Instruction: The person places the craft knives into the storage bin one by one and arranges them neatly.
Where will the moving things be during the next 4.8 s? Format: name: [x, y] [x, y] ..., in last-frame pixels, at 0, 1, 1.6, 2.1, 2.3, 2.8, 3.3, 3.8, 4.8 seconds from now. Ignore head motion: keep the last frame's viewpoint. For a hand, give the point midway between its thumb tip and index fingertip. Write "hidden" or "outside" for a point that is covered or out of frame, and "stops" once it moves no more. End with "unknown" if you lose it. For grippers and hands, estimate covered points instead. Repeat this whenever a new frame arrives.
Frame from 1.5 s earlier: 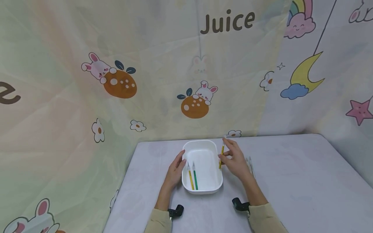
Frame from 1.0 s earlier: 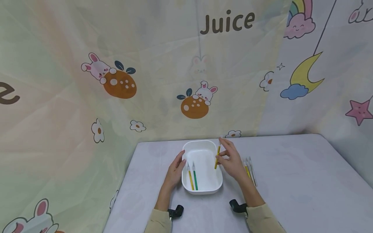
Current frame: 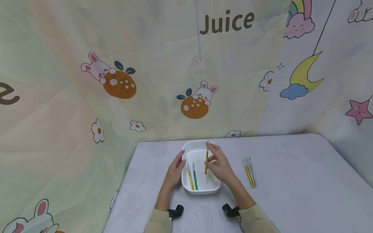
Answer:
yellow craft knife: [207, 159] [199, 162] [199, 164] [198, 167] [199, 169] [199, 173] [199, 174] [198, 176] [196, 176]
right hand: [207, 154] [199, 156] [198, 159] [197, 162] [197, 164] [197, 167] [196, 169] [195, 173] [195, 174]

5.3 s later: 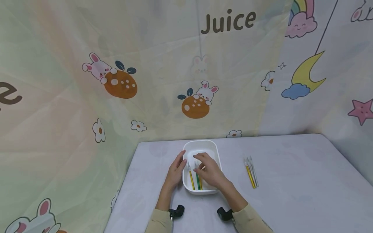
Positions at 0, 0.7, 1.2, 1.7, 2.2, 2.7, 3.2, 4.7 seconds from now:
right hand: [195, 164] [203, 156] [213, 151] [220, 150] [221, 151] [226, 150] [231, 150] [244, 156]

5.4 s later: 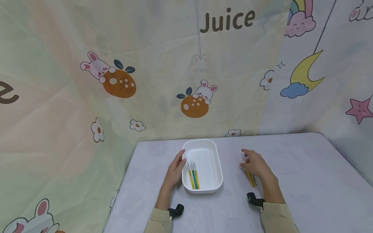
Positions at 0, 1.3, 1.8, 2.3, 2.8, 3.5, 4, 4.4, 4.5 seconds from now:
yellow craft knife: [248, 173] [241, 174] [240, 170] [240, 170] [239, 165] [237, 160] [237, 156] [237, 154] [236, 153]
right hand: [243, 159] [237, 166] [237, 161] [237, 161] [237, 158] [236, 153] [238, 149] stops

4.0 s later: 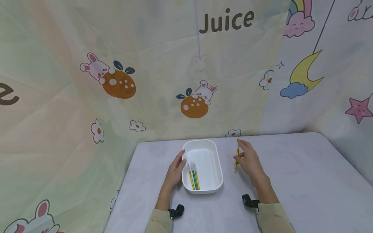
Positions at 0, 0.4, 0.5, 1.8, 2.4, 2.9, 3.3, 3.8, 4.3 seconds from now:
yellow craft knife: [237, 157] [237, 154] [236, 153] [217, 154] [211, 155] [208, 157] [204, 159] [201, 161] [200, 162]
right hand: [238, 149] [237, 148] [236, 147] [217, 147] [212, 149] [208, 151] [203, 153] [200, 155] [199, 156]

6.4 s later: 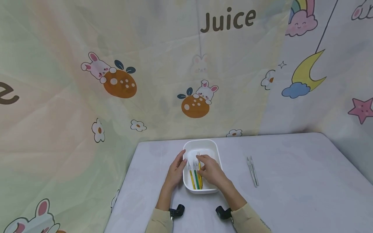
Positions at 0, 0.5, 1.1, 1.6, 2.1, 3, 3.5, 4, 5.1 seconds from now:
right hand: [198, 165] [198, 168] [198, 170] [198, 172] [198, 172] [198, 168] [197, 160] [202, 155] [216, 150]

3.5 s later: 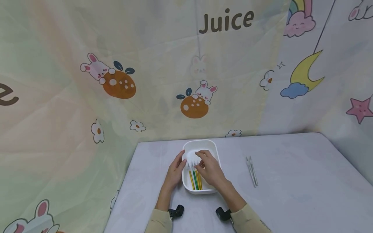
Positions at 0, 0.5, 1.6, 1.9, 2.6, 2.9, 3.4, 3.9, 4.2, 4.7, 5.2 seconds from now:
right hand: [196, 160] [202, 156] [215, 150] [217, 150] [225, 150] [230, 150] [237, 150] [244, 155] [246, 156] [246, 159] [244, 161]

